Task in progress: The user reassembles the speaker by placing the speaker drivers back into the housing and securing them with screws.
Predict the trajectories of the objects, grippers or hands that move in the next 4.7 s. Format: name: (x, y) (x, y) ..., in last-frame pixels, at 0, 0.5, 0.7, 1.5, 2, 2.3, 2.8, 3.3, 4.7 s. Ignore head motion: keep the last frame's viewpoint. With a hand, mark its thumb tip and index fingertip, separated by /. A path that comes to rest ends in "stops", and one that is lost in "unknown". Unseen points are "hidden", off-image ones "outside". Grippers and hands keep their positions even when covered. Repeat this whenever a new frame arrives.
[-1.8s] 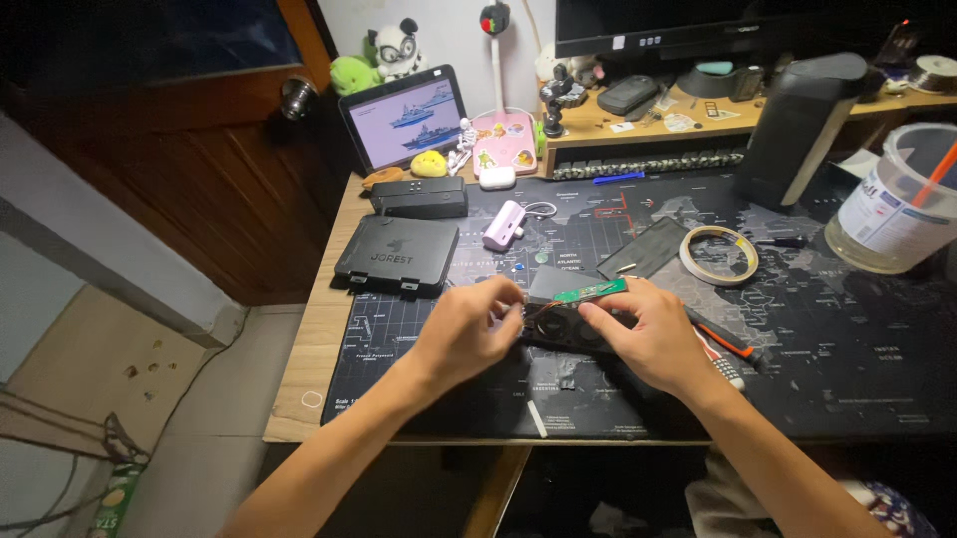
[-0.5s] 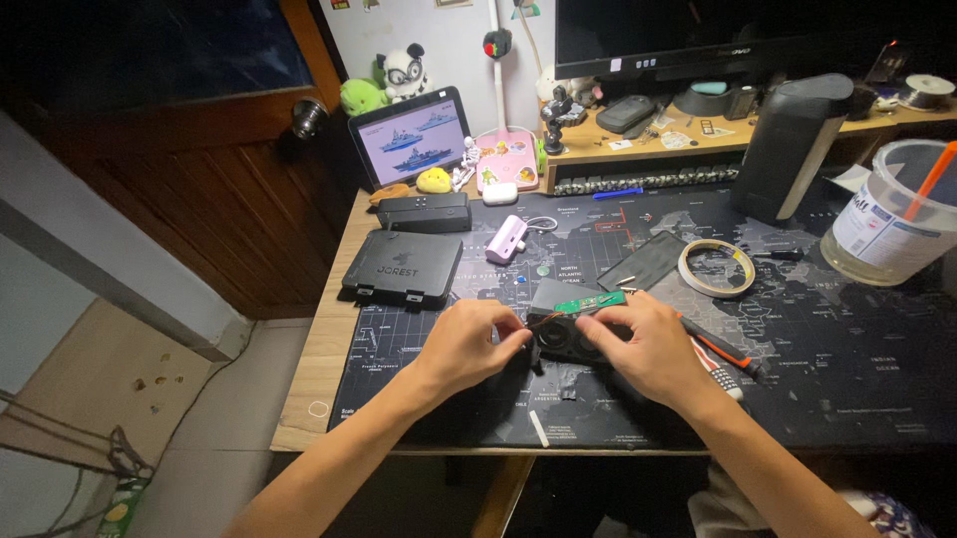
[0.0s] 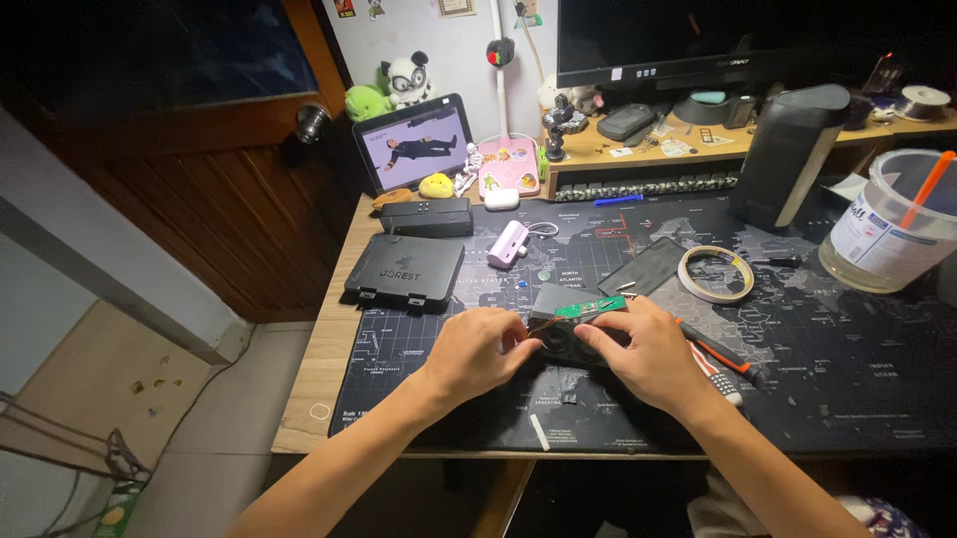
left hand: (532, 343)/(521, 343) (499, 327)/(502, 326) (515, 337)/(517, 336) (524, 341)/(520, 343) (531, 346)/(526, 341) (534, 342)/(531, 343) (526, 337)/(526, 338) (527, 338)/(526, 341) (519, 273)/(520, 269)
right hand: (582, 331)/(595, 341) (583, 332)/(596, 342) (582, 333)/(595, 341) (567, 339)/(595, 343) stops

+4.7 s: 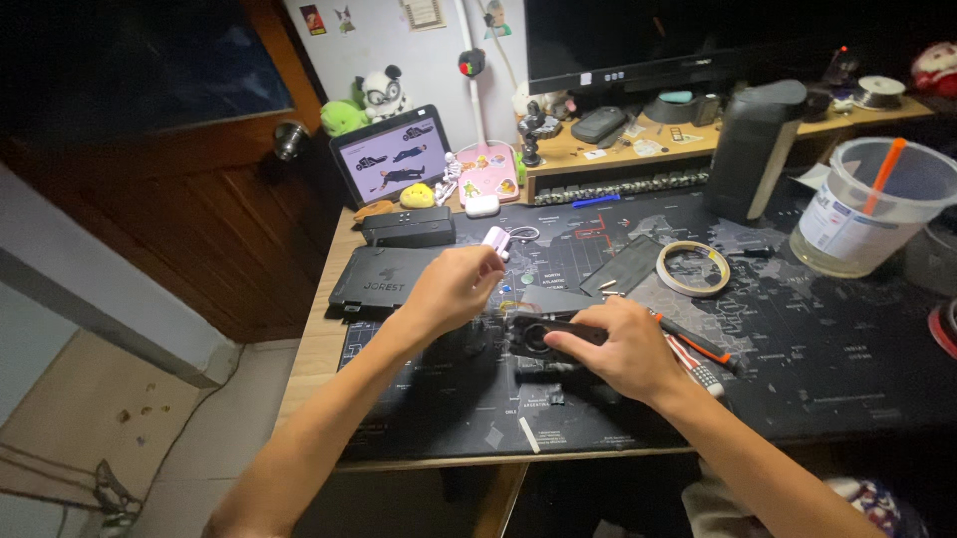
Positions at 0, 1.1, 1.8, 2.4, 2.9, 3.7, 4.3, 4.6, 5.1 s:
black speaker front panel with drivers: (556, 338) (578, 315) (575, 318) (586, 343) (594, 370) (593, 386) (590, 393) (598, 370) (605, 375)
black speaker housing with blue battery: (556, 303) (556, 303) (556, 303) (556, 303) (556, 303) (556, 303) (556, 303) (556, 303) (604, 297)
green circuit board: (576, 304) (576, 304) (576, 304) (576, 304) (576, 304) (576, 304) (576, 304) (576, 304) (614, 297)
left hand: (499, 277)/(500, 274) (532, 318)/(531, 298) (529, 320)/(526, 302) (552, 352)/(555, 325) (564, 397)/(571, 369) (562, 409)/(526, 410) (551, 421)/(528, 421) (553, 373)/(552, 367) (552, 391)/(552, 384)
right hand: (548, 335)/(570, 339) (569, 314)/(592, 327) (569, 317)/(590, 330) (581, 357)/(571, 339) (591, 389)/(580, 355) (604, 392)/(580, 362) (611, 391)/(580, 361) (594, 372)/(588, 347) (601, 382)/(597, 354)

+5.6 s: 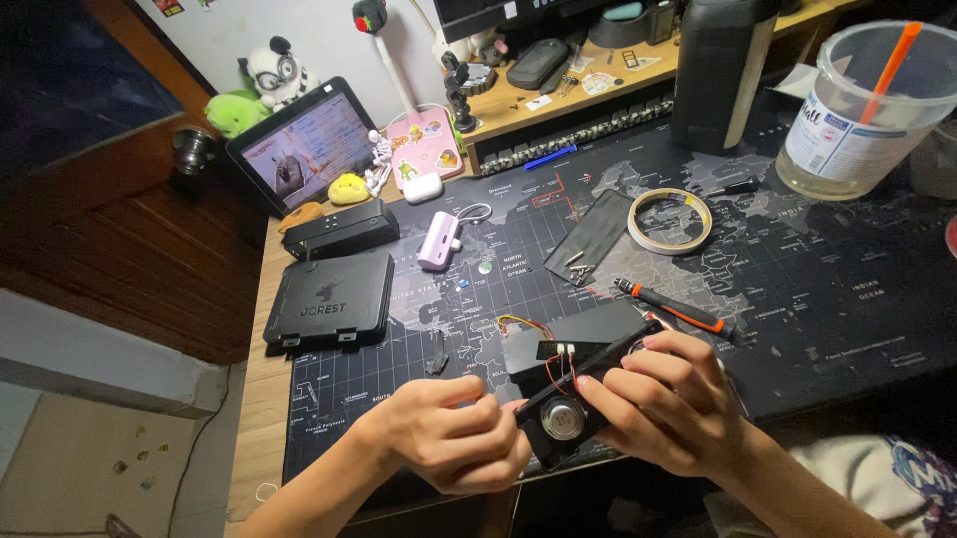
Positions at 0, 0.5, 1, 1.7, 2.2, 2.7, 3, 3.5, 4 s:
black speaker front panel with drivers: (591, 398) (593, 398) (584, 394) (564, 365) (542, 315) (527, 269) (511, 244) (546, 263) (529, 286)
black speaker housing with blue battery: (574, 344) (573, 352) (562, 382) (547, 421) (534, 402) (542, 359) (523, 343) stops
green circuit board: (576, 350) (572, 356) (560, 378) (544, 407) (519, 395) (513, 350) (502, 312) (516, 319) (515, 330)
left hand: (518, 463)/(522, 437) (522, 467)/(522, 453) (519, 410)/(500, 412) (521, 392)/(490, 385) (461, 327)/(489, 333) (524, 345)/(514, 309) (492, 309)/(487, 287) (503, 308)/(510, 283) (510, 306)/(511, 295)
right hand: (594, 434)/(582, 383) (599, 435)/(586, 394) (573, 392)/(576, 339) (575, 386)/(601, 315) (570, 352)/(559, 289) (556, 306)/(550, 248) (544, 269)/(535, 225) (588, 264)/(573, 248) (549, 293)/(522, 276)

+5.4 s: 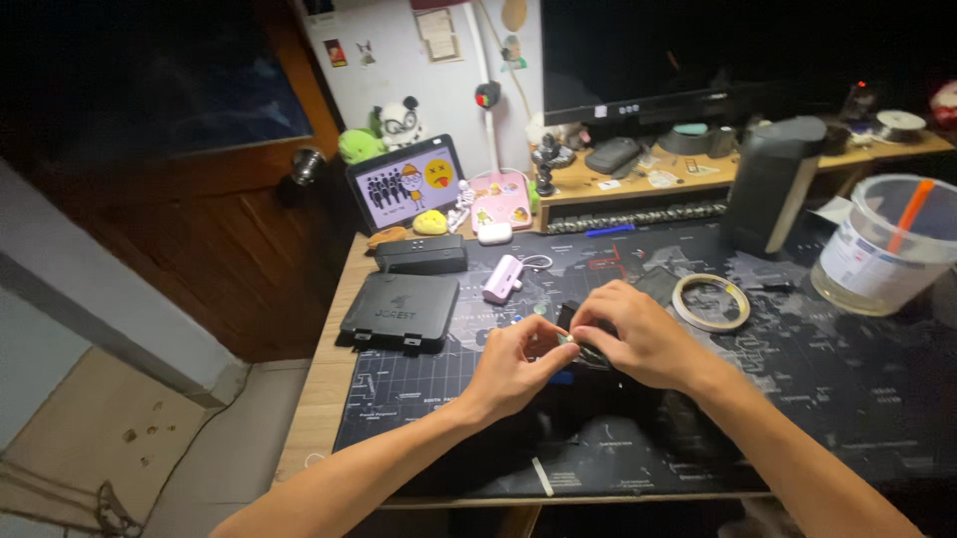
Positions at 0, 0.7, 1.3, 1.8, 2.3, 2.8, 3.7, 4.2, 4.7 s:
black speaker front panel with drivers: (571, 318) (571, 318) (571, 318) (571, 318) (571, 318) (571, 318) (590, 331) (601, 338) (625, 348)
black speaker housing with blue battery: (589, 374) (599, 377) (603, 382) (601, 386) (596, 380) (590, 383) (600, 387) (608, 393) (550, 352)
green circuit board: (577, 345) (591, 349) (592, 351) (592, 353) (584, 347) (577, 350) (575, 352) (596, 371) (532, 317)
left hand: (576, 349)/(565, 338) (580, 351)/(569, 339) (580, 350)/(571, 335) (580, 348)/(570, 333) (578, 353)/(569, 330) (581, 358)/(577, 332) (579, 364)/(574, 343) (591, 394)/(589, 358) (536, 326)/(541, 314)
right hand: (574, 332)/(581, 336) (576, 330)/(580, 333) (579, 328)/(584, 334) (589, 320)/(593, 323) (591, 349)/(591, 341) (590, 343)/(588, 343) (591, 348)/(585, 347) (603, 329)/(599, 323) (614, 322)/(613, 318)

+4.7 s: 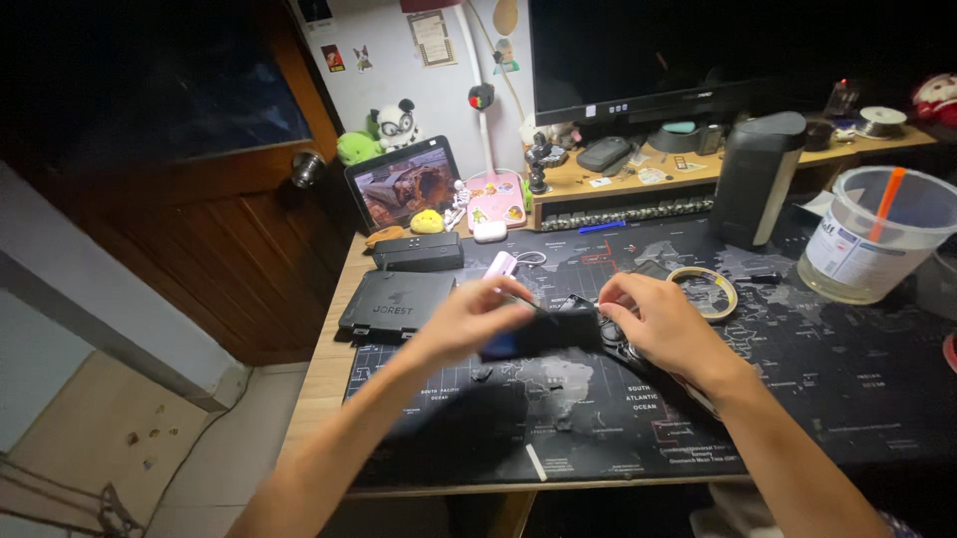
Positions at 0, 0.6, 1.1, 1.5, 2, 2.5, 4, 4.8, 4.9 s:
black speaker front panel with drivers: (616, 335) (597, 328) (593, 321) (587, 310) (579, 321) (573, 318) (570, 410) (583, 425) (584, 425)
black speaker housing with blue battery: (541, 335) (405, 314) stops
green circuit board: (523, 302) (405, 282) (413, 295) stops
hand tool with stars-and-stripes handle: hidden hidden hidden hidden hidden (705, 400) hidden (669, 382) (648, 398)
left hand: (529, 313)/(533, 301) (409, 281)/(409, 268) (414, 293)/(412, 281) (433, 284)/(423, 263) (548, 362)/(551, 282) (547, 344)/(541, 291) (524, 360)/(555, 333) (533, 362)/(601, 359) (534, 363)/(602, 360)
right hand: (605, 310)/(604, 306) (596, 330)/(606, 307) (588, 347)/(593, 298) (589, 338)/(579, 283) (582, 346)/(568, 279) (599, 327)/(613, 257) (605, 440)/(580, 408) (652, 398)/(641, 380) (633, 409)/(620, 391)

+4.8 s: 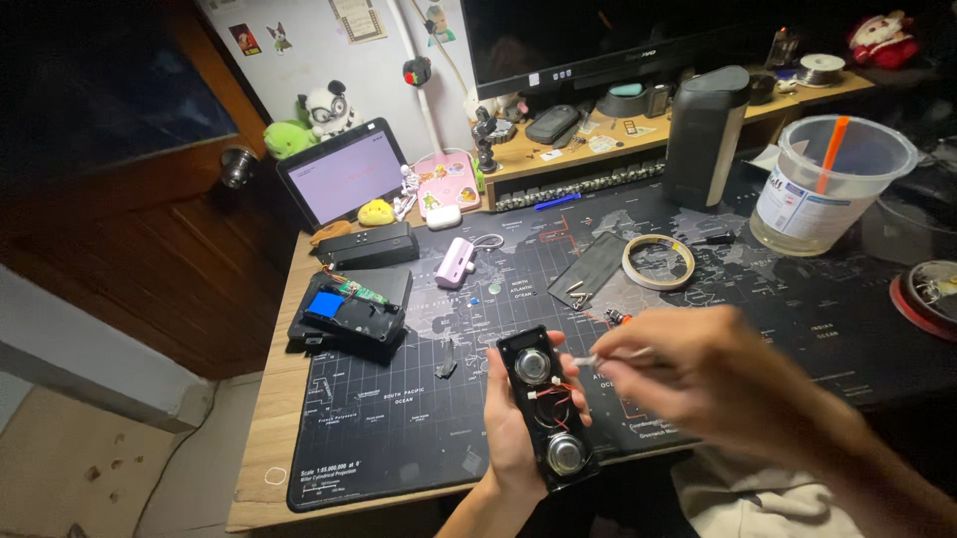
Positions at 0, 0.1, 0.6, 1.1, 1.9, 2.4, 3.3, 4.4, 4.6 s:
black speaker front panel with drivers: (547, 408) (548, 408) (555, 411) (566, 422) (570, 432) (561, 422) (586, 436) (592, 431) (640, 471)
hand tool with stars-and-stripes handle: (625, 357) (607, 375) hidden hidden hidden hidden hidden hidden (670, 423)
left hand: (491, 349)/(560, 338) (492, 350)/(562, 339) (510, 364)/(564, 335) (527, 375)/(561, 331) (534, 367)/(585, 338) (518, 371)/(573, 342) (567, 388)/(630, 410) (571, 379)/(614, 430) (654, 489)/(658, 423)
right hand: (609, 377)/(597, 360) (592, 389)/(577, 372) (581, 387)/(583, 379) (600, 399)/(602, 398) (626, 400)/(595, 393) (624, 397)/(593, 386) (602, 419)/(581, 388) (602, 415)/(600, 385) (671, 464)/(653, 452)

